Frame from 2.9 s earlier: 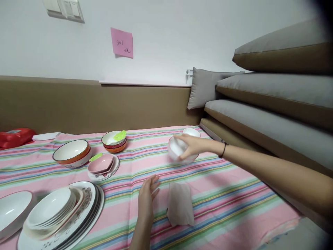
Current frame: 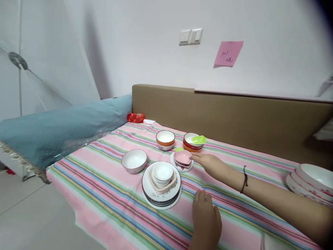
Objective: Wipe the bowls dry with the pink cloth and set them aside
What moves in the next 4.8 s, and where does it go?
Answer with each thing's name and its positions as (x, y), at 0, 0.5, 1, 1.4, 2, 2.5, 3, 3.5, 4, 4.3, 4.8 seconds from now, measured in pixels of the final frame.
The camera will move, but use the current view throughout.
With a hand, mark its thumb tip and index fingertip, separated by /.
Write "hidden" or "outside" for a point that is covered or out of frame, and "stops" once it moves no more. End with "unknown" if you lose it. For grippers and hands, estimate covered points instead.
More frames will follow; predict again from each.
white bowl with red rim and floral print: (134, 161) (134, 161) (138, 157) (202, 147) (234, 201) (238, 206) stops
right hand: (199, 161)/(188, 161) (144, 160)/(141, 149) (139, 170)/(136, 142) (192, 163)/(221, 135) (231, 212)/(253, 193) (229, 213)/(254, 197) stops

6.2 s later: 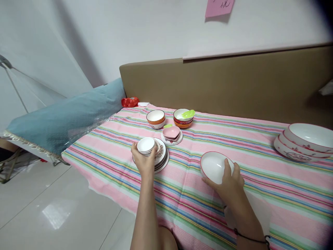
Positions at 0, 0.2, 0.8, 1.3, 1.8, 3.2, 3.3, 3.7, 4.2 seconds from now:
white bowl with red rim and floral print: (216, 168) (216, 168) (217, 168) (216, 168) (217, 168) (220, 159) (220, 159) (218, 161) (232, 170)
pale pink cloth: (260, 211) (260, 211) (260, 211) (260, 211) (260, 211) (247, 189) (243, 182) (263, 178) (246, 156)
left hand: (155, 147)/(136, 141) (155, 146)/(134, 141) (155, 146)/(135, 142) (154, 144)/(133, 141) (155, 146)/(132, 141) (242, 168)/(241, 168) (230, 163)/(231, 161) (223, 177)/(222, 181) (225, 162)/(219, 169)
right hand: (204, 174)/(226, 159) (204, 173)/(227, 160) (205, 173)/(226, 159) (204, 173)/(226, 160) (203, 175)/(225, 159) (251, 170)/(241, 167) (254, 165)/(245, 165) (281, 173)/(278, 169) (244, 159)/(237, 150)

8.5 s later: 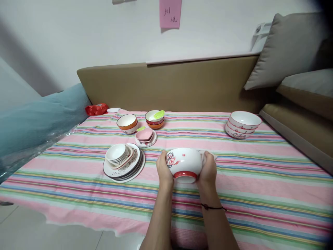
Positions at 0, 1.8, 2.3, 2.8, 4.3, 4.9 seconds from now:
white bowl with red rim and floral print: (184, 165) hidden (176, 152) (174, 152) (171, 155) (171, 153)
pale pink cloth: (210, 156) hidden (190, 148) (186, 150) (179, 147) (180, 152)

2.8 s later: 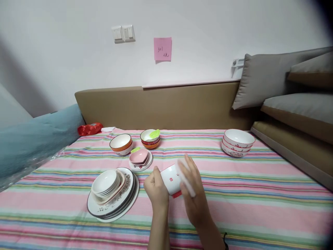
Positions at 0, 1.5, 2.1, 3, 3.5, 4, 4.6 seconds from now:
white bowl with red rim and floral print: (173, 180) (170, 184) (170, 181) (178, 183) (182, 182) (198, 183) (172, 182)
pale pink cloth: (186, 178) (178, 174) (179, 180) (202, 177) (186, 207) (193, 207) (179, 174)
left hand: (158, 167)/(159, 182) (157, 171)/(163, 178) (155, 168)/(158, 181) (157, 171)/(157, 179) (163, 174)/(165, 178) (172, 167)/(179, 173) (171, 167)/(170, 181)
right hand: (181, 181)/(178, 162) (177, 181)/(172, 161) (176, 182)/(171, 165) (200, 171)/(191, 165) (198, 172)/(194, 169) (207, 176)/(205, 180) (175, 180)/(170, 164)

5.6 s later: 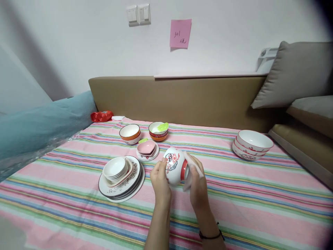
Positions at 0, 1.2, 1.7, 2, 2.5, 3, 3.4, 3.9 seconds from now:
white bowl with red rim and floral print: (176, 167) (180, 180) (180, 180) (186, 180) (190, 175) (183, 174) (181, 173) (184, 174)
pale pink cloth: (191, 169) (189, 168) (188, 170) (204, 166) (191, 198) (197, 167) (195, 167) (203, 168)
left hand: (165, 158)/(168, 166) (172, 158)/(175, 178) (171, 158)/(174, 178) (164, 159)/(166, 178) (169, 156)/(170, 173) (169, 158)/(169, 174) stops
right hand: (193, 166)/(188, 154) (185, 172)/(181, 156) (183, 176)/(178, 160) (208, 162)/(197, 157) (206, 171)/(204, 173) (194, 169)/(191, 155) (194, 169)/(192, 155) (203, 169)/(197, 155)

